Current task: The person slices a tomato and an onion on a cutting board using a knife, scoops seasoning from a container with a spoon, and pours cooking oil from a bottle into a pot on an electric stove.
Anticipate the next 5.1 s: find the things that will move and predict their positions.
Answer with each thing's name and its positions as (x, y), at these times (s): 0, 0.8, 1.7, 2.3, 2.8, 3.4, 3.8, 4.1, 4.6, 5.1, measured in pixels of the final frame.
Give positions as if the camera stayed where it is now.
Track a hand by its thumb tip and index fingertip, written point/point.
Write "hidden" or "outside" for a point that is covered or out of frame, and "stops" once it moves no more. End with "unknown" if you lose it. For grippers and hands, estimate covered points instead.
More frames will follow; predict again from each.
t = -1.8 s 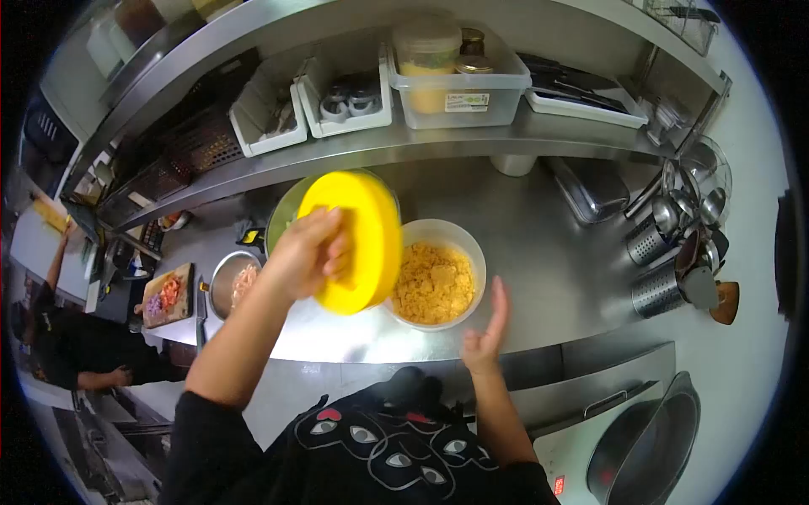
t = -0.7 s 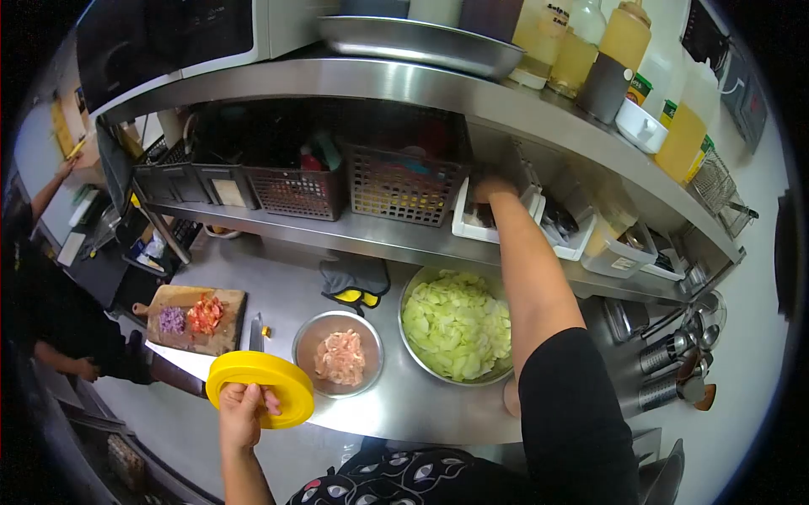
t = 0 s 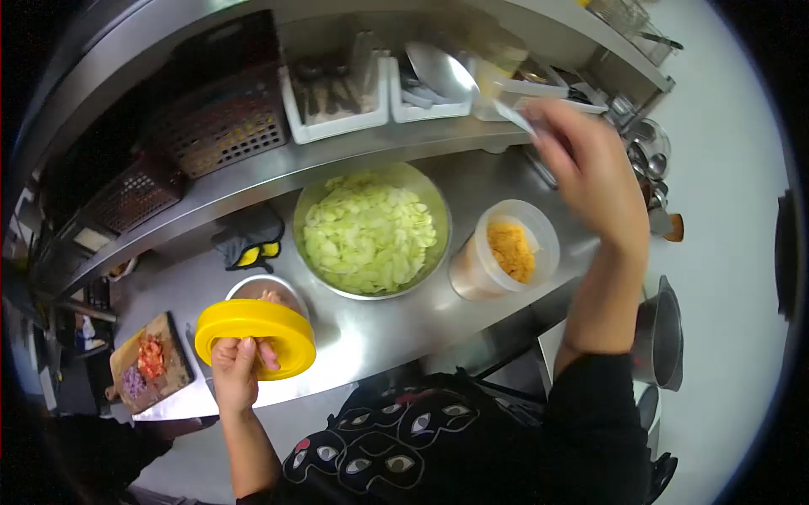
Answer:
round yellow lid: (255, 338) (485, 358) (505, 372) (415, 433) (203, 494) outside (170, 480) (198, 472) (221, 504) outside
clear plastic container of yellow seasoning: (504, 251) (504, 251) (504, 251) (504, 251) (504, 251) (504, 251) (504, 251) (504, 251) (491, 265) (294, 476)
metal spoon: (470, 88) (520, 261) (541, 260) (538, 251) (209, 346) (160, 331) (170, 338) stops
left hand: (247, 337)/(260, 331) (380, 340)/(388, 337) (404, 352)/(409, 351) (375, 372)/(383, 373) (225, 455)/(232, 450) (198, 491)/(202, 489) (186, 468)/(189, 465) (186, 458)/(190, 455) (239, 446)/(252, 449) outside
right hand: (542, 136)/(531, 117) (542, 275)/(537, 270) (568, 275)/(562, 268) (569, 261)/(561, 251) (244, 350)/(233, 340) (177, 350)/(171, 338) (176, 368)/(160, 354) (551, 254)/(577, 227) (540, 261)/(539, 260) (336, 486)/(314, 451)

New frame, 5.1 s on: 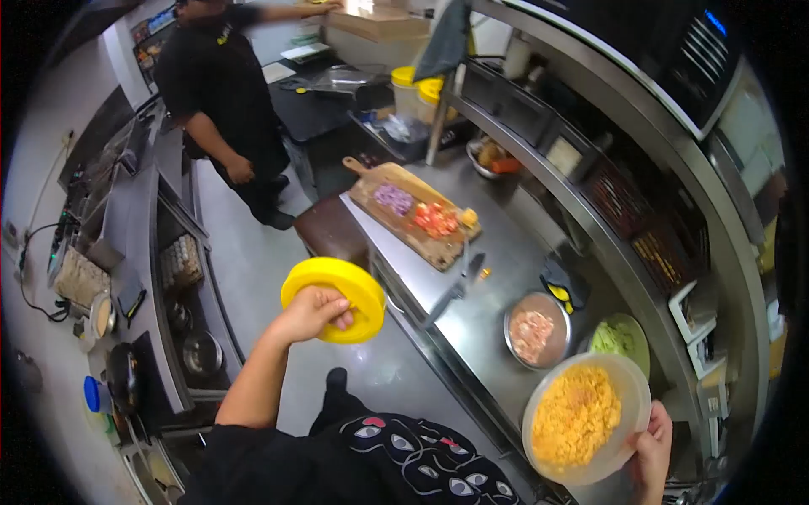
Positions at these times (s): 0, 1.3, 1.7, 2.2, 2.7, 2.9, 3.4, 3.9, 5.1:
round yellow lid: (332, 299) (177, 179) (236, 63) (356, 9) (388, 13) (385, 9) (362, 0) hidden hidden
clear plastic container of yellow seasoning: (585, 418) (296, 94) (271, 70) hidden hidden hidden hidden hidden hidden
left hand: (348, 301)/(352, 313) (183, 199)/(182, 192) (240, 96)/(245, 88) (366, 12)/(363, 13) (387, 3)/outside (380, 5)/outside (499, 168)/(512, 160) (636, 340)/(649, 339) (620, 334)/(627, 329)
right hand: (636, 435)/(637, 414) (308, 85)/(310, 90) (301, 78)/(300, 81) (369, 128)/(370, 129) (345, 255)/(349, 260) (321, 376)/(325, 376) outside unknown

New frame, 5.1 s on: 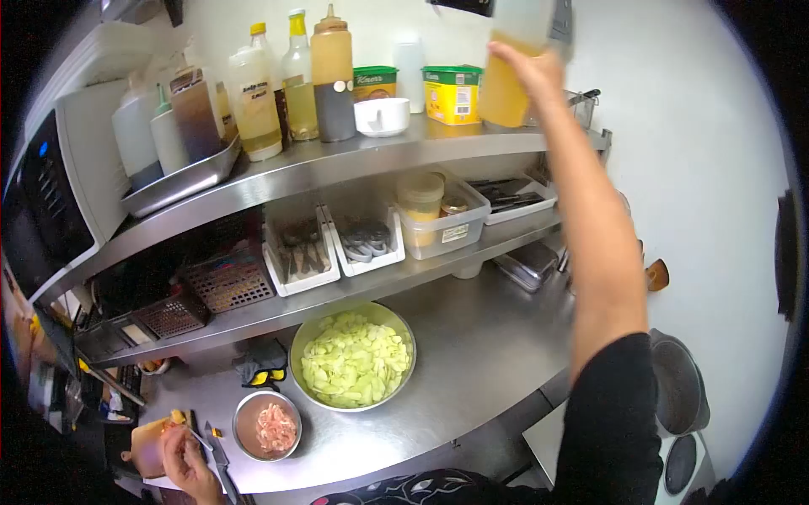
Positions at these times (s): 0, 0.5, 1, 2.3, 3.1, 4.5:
squeeze bottle of cooking oil: (514, 63) (759, 338) hidden (750, 389) hidden hidden
left hand: (186, 442)/(184, 435) (305, 370)/(312, 361) (511, 413)/(520, 406) (572, 367)/(577, 364) (521, 417)/(526, 400) (341, 500)/(334, 484)

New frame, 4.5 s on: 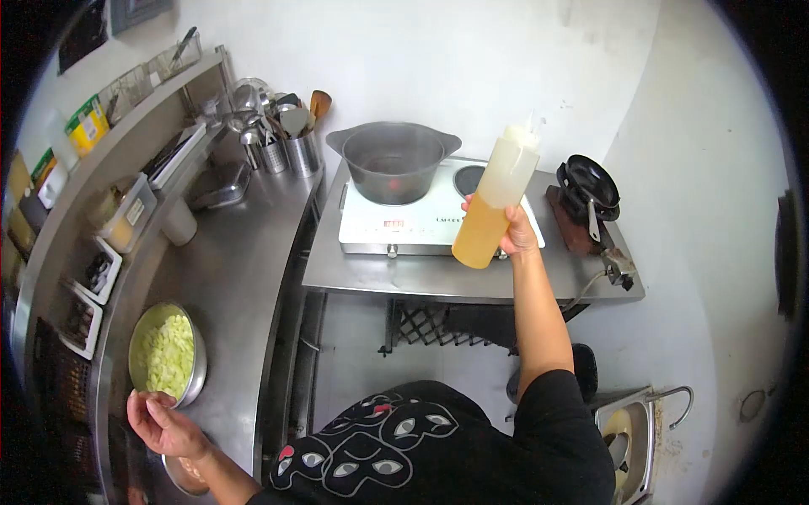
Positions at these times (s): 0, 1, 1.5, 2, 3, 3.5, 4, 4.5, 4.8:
squeeze bottle of cooking oil: (498, 196) (498, 115) (484, 103) (479, 99) (476, 97) (481, 96) (484, 91) (487, 98) (489, 96)
left hand: (149, 402)/(130, 389) (166, 393)/(146, 384) (215, 368)/(190, 360) (222, 364)/(197, 357) (186, 403)/(167, 397) (190, 385)/(168, 377) (210, 355)/(187, 345) (223, 349)/(200, 338) (227, 349)/(206, 341)
right hand: (511, 209)/(478, 188) (511, 123)/(501, 106) (494, 104)/(482, 96) (487, 98)/(478, 92) (480, 95)/(474, 93) (486, 94)/(481, 93) (487, 89)/(481, 87) (489, 96)/(484, 93) (492, 92)/(487, 91)

